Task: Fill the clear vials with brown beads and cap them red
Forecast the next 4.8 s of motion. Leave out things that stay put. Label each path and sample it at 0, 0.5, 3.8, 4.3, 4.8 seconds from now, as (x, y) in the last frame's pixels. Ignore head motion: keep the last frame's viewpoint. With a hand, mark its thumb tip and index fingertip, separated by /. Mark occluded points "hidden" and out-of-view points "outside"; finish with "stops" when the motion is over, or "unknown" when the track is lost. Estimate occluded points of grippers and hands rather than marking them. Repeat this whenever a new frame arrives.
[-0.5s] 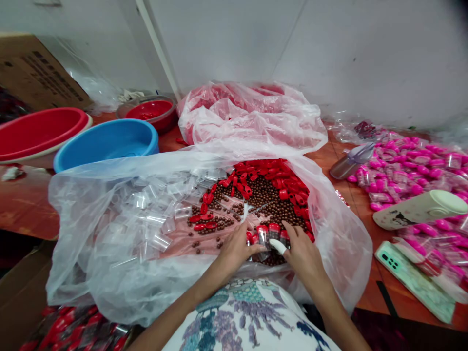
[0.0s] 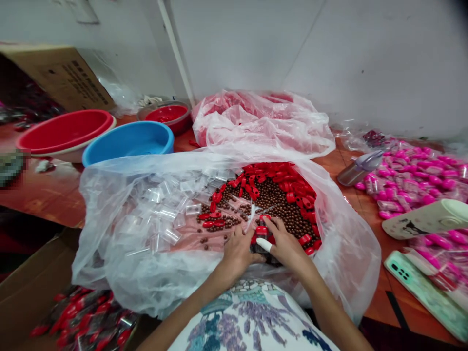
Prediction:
left hand: (263, 262)/(255, 226) (258, 258)/(253, 241) unknown
right hand: (265, 240)/(263, 219) (261, 243)/(258, 232) (208, 243)/(197, 235) (253, 230)/(235, 215) (222, 227)/(218, 221)

